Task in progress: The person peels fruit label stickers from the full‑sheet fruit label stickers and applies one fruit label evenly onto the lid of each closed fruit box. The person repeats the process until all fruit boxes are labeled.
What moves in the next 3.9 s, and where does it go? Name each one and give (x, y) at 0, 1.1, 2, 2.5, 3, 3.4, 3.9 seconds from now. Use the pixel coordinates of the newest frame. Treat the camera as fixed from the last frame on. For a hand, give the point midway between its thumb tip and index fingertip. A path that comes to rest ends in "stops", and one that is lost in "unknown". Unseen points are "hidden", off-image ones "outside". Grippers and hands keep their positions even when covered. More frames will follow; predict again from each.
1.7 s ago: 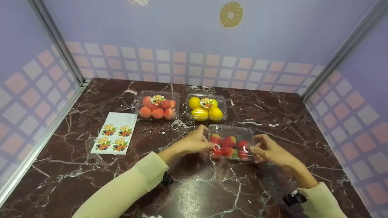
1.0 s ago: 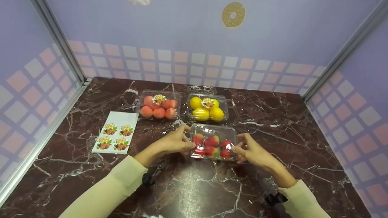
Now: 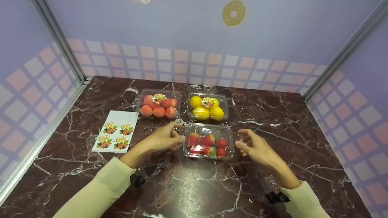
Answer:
left hand: (181, 130) (111, 107) (106, 119) (107, 118) (107, 119) (106, 117) (104, 110)
right hand: (234, 135) (210, 133) (206, 136) (206, 138) (207, 138) (208, 137) (213, 133)

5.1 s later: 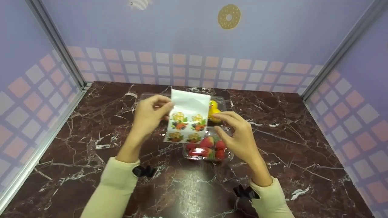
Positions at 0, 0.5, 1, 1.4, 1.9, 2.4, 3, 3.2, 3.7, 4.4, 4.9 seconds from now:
white sheet of fruit label stickers: (189, 117) (210, 123) (212, 123) (214, 123) (215, 122) (215, 122) (214, 116) (214, 115) (214, 113) (208, 110) (206, 112)
fruit label sticker: (179, 121) (202, 131) (203, 132) (203, 133) (204, 133) (205, 133) (207, 130) (207, 130) (204, 127) (201, 128) (198, 133)
left hand: (171, 101) (194, 112) (196, 115) (197, 116) (198, 116) (198, 115) (201, 117) (201, 118) (197, 112) (191, 105) (189, 105)
right hand: (211, 120) (209, 122) (204, 125) (204, 125) (204, 124) (205, 124) (209, 123) (209, 123) (207, 123) (207, 125) (207, 127)

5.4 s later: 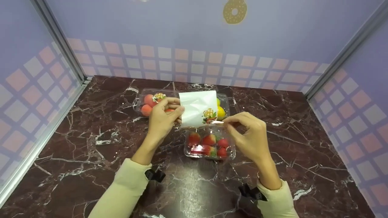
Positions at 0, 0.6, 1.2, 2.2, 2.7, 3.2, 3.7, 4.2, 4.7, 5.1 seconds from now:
white sheet of fruit label stickers: (198, 110) (165, 112) (139, 121) (123, 129) stops
fruit label sticker: (217, 122) (242, 118) (243, 122) (241, 125) (239, 126) (236, 128) (233, 126) (230, 127) (225, 128) (219, 132)
left hand: (181, 103) (147, 100) (121, 109) (105, 114) (105, 111) (110, 111) (115, 96) (154, 92) (192, 110) (207, 121)
right hand: (223, 121) (248, 115) (249, 120) (246, 123) (245, 123) (241, 124) (236, 122) (232, 121) (226, 122) (220, 125)

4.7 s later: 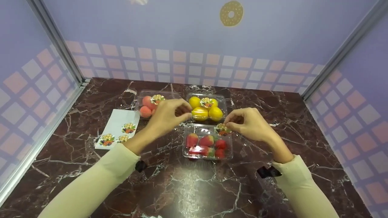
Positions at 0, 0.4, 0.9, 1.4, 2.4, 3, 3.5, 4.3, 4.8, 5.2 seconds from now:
fruit label sticker: (222, 129) (217, 132) (212, 137) (210, 138) stops
left hand: (190, 111) (204, 121) (208, 127) (205, 128) (202, 129) (202, 130) (202, 130) (202, 131) (202, 130) (203, 126)
right hand: (224, 123) (217, 126) (212, 129) (210, 129) (208, 129) (208, 130) (208, 130) (207, 130) (208, 128) (210, 124)

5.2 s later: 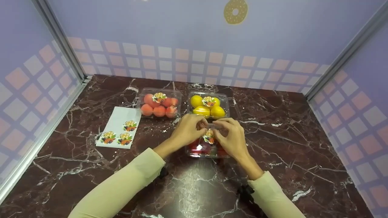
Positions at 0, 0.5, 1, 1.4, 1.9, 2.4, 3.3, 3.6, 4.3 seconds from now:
right hand: (212, 124) (215, 120) (213, 121) (213, 122) (213, 123) (217, 123) (214, 125) (214, 125) (221, 125)

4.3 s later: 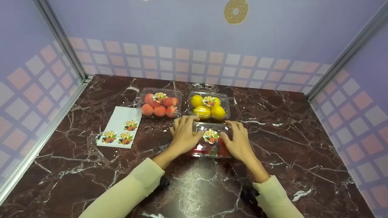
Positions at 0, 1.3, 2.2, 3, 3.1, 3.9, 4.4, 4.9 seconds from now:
clear plastic box of strawberries: (210, 140) (210, 140) (210, 140) (210, 140) (210, 140) (210, 141) (212, 142) (223, 144)
fruit label sticker: (211, 136) (211, 135) (211, 136) (211, 136) (211, 136) (211, 136) (213, 137) (225, 139)
left hand: (199, 123) (205, 128) (197, 126) (185, 125) (184, 125) (186, 131) (189, 132) (201, 133)
right hand: (221, 125) (214, 129) (219, 128) (238, 129) (238, 130) (233, 135) (233, 136) (244, 138)

